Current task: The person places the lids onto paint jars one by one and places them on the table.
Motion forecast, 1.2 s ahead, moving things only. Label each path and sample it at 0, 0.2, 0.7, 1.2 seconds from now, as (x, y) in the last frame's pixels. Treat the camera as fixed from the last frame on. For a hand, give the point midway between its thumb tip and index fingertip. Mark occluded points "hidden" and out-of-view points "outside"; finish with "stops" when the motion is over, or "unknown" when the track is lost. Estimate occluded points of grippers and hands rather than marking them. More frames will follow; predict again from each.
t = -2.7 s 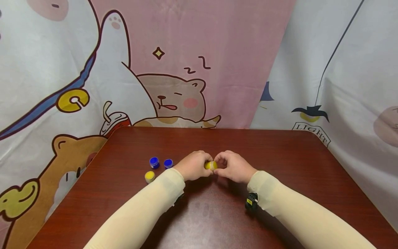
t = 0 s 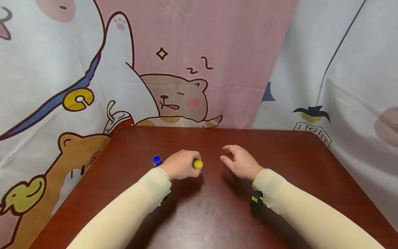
small yellow paint jar with lid: (198, 165) (186, 167) (174, 173) (173, 179)
left hand: (202, 171) (191, 172) (174, 176) (173, 178)
right hand: (224, 154) (231, 151) (247, 146) (249, 146)

